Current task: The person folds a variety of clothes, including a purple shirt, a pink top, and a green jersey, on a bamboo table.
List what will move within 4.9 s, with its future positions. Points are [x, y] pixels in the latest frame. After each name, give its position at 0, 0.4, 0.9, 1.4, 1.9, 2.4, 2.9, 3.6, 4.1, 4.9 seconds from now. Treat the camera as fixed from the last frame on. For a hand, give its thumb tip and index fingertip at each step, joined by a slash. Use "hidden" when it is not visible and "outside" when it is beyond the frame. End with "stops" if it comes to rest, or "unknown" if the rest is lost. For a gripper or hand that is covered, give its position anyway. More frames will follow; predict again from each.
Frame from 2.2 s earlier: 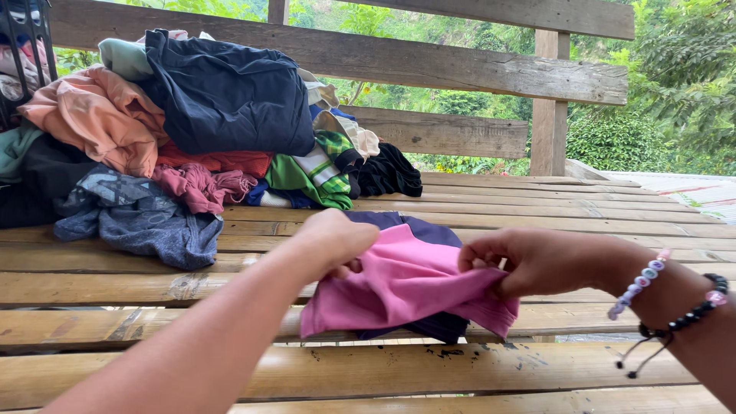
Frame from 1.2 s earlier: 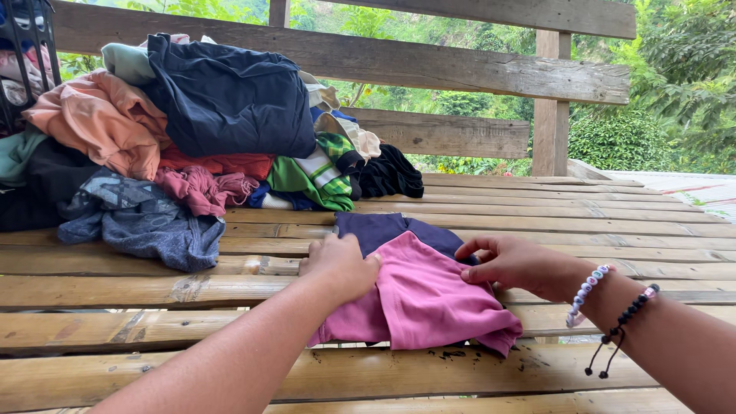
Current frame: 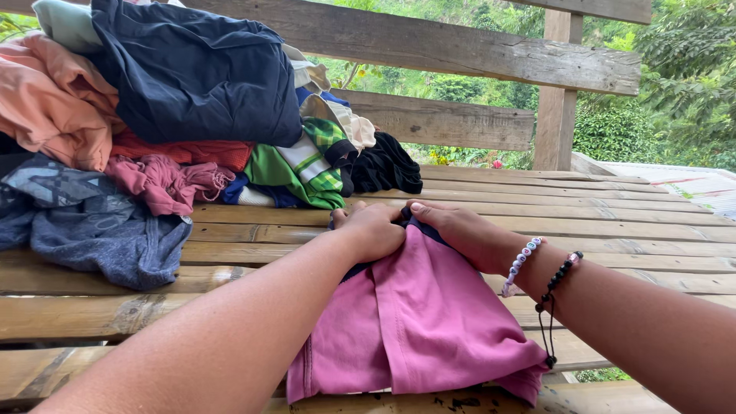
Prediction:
pink top: [416, 320] [418, 318] [419, 317] [414, 318] [427, 336] [444, 356] [457, 356] [559, 255] [558, 248] [547, 245]
dark purple shirt: [412, 228] [407, 223] [399, 221] [409, 231] [412, 250] [493, 292] [551, 301] [657, 293] [645, 306] [616, 318]
left hand: [401, 232]/[402, 224] [396, 199]/[394, 184] [408, 227]/[409, 203] [388, 236]/[368, 216] [387, 254]/[354, 212] [441, 280]/[436, 224] [472, 280]/[462, 212] [501, 280]/[486, 232] [499, 287]/[484, 239] [495, 287]/[481, 262]
right hand: [418, 209]/[403, 225] [421, 208]/[397, 218] [433, 219]/[432, 202] [431, 254]/[452, 225] [426, 261]/[434, 268] [452, 239]/[473, 217] [498, 261]/[483, 258] [682, 284]/[670, 292] [678, 291]/[683, 313] [546, 281]/[547, 252]

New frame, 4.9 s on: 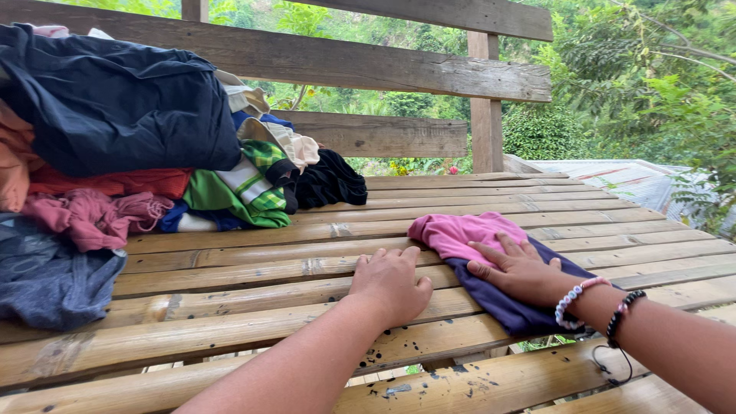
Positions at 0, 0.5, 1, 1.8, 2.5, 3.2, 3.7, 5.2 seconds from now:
pink top: [466, 236] [504, 220] [516, 221] stops
dark purple shirt: [523, 293] [538, 269] [573, 269] stops
green jersey: [238, 190] [238, 190] [238, 190] [279, 206] [289, 220] [338, 242] [394, 256] [369, 295]
left hand: [423, 279]/[412, 258] [396, 281]/[386, 257] [307, 248]/[293, 220] [396, 213]/[346, 250] [444, 231]/[406, 277] [287, 215]/[276, 201] [275, 214]/[257, 197] [216, 185]/[206, 195]
right hand: [470, 268]/[472, 242] [515, 254]/[503, 238] [437, 275]/[430, 251] [420, 280]/[422, 239] [412, 281]/[401, 281] [433, 275]/[423, 277] [558, 303]/[546, 307] [535, 326]/[522, 336]

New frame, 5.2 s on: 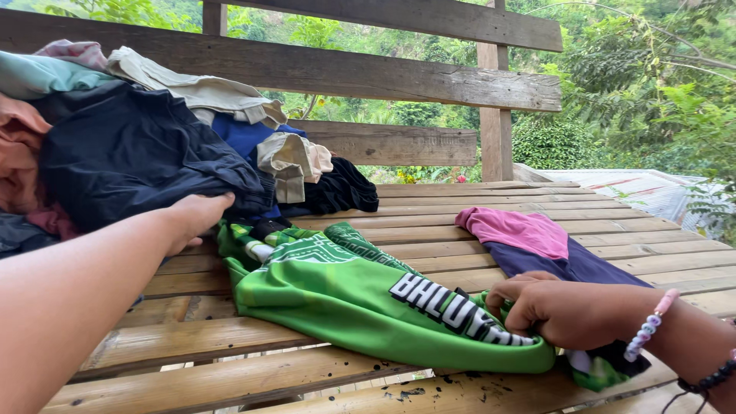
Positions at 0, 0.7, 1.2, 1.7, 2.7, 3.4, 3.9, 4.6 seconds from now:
green jersey: [379, 301] [410, 288] [400, 232] [401, 284] [382, 305] [377, 317] [400, 309] [397, 311]
left hand: [234, 196]/[225, 205] [438, 239]/[431, 240] [380, 66]/[457, 129] [322, 193]/[314, 243] [354, 266]/[319, 187] [339, 274]/[301, 193] [273, 288]/[268, 293] [309, 271]/[292, 273]
right hand: [545, 334]/[532, 344] [457, 186]/[456, 175] [458, 270]/[432, 257] [454, 245]/[460, 244] [466, 272]/[446, 253] [454, 335]/[433, 328] [505, 235]/[483, 240] [503, 267]/[488, 266]

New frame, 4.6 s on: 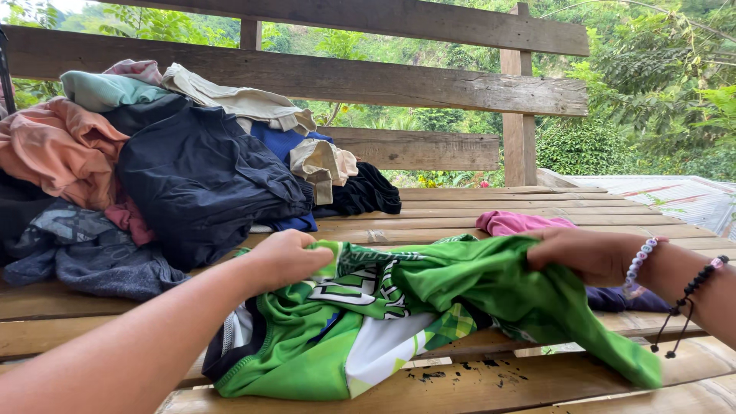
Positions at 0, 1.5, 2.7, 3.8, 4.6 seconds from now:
green jersey: [414, 305] [402, 309] [383, 341] [378, 324] [378, 324]
left hand: [331, 264]/[314, 267] [219, 198]/[223, 217] [196, 230]/[190, 234] [247, 230]/[246, 233] [254, 300]/[265, 271]
right hand: [518, 264]/[503, 264] [511, 209]/[515, 201] [506, 242]/[504, 232] [485, 237]/[475, 233] [472, 263]/[465, 248]

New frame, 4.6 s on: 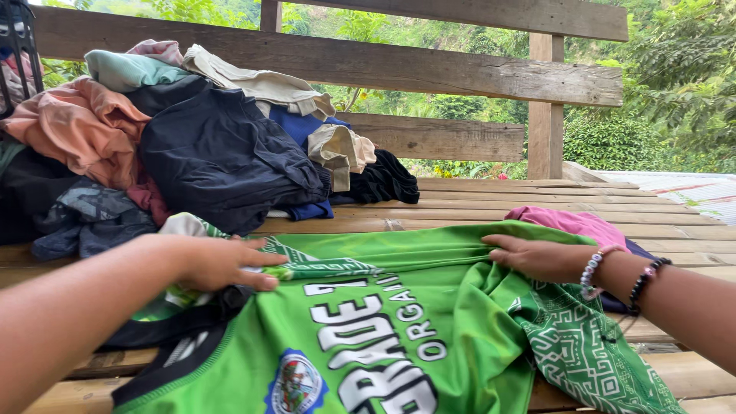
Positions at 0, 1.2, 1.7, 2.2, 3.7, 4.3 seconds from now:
green jersey: [397, 316] [412, 309] [399, 323] [379, 328] [359, 283] [367, 281]
left hand: [274, 288]/[285, 260] [398, 374]/[373, 384] outside/[320, 413] [291, 402]/[288, 405] [220, 196]/[205, 201] [247, 256]/[251, 236]
right hand: [495, 258]/[487, 242] [540, 326]/[554, 322] [605, 375]/[563, 349] [639, 351]/[618, 345] [565, 259]/[561, 243] [567, 255]/[573, 253]

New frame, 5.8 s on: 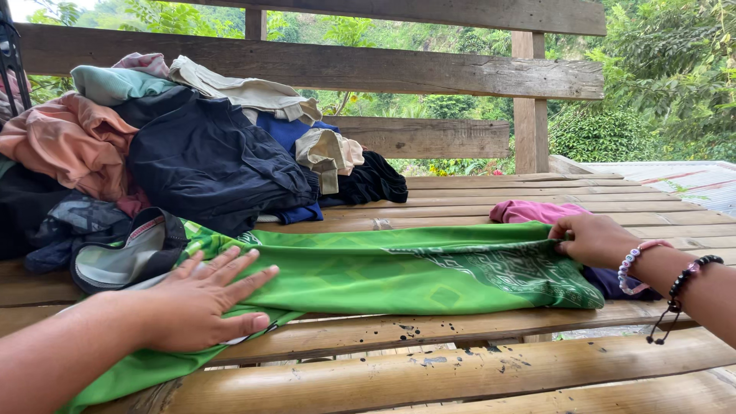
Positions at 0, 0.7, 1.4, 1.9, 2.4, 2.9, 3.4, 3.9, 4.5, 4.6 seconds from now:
green jersey: [351, 276] [339, 288] [356, 283] [348, 298] [334, 298] [337, 295] [333, 290] [328, 302] stops
left hand: [257, 324]/[271, 268] [160, 393]/[154, 371] [273, 317]/[267, 257] [264, 297]/[284, 269] [294, 291]/[284, 264] [300, 282]/[286, 258] [299, 288]/[287, 255] [278, 295]/[274, 261] [289, 314]/[277, 267] [294, 312]/[280, 267]
right hand: [558, 248]/[554, 238] [520, 268]/[502, 258] [505, 271]/[502, 247] [526, 265]/[530, 245] [534, 248]/[539, 239] [514, 226]/[508, 233] [534, 293]/[538, 241] [551, 285]/[521, 240] [464, 275]/[460, 239] [470, 283]/[458, 254]

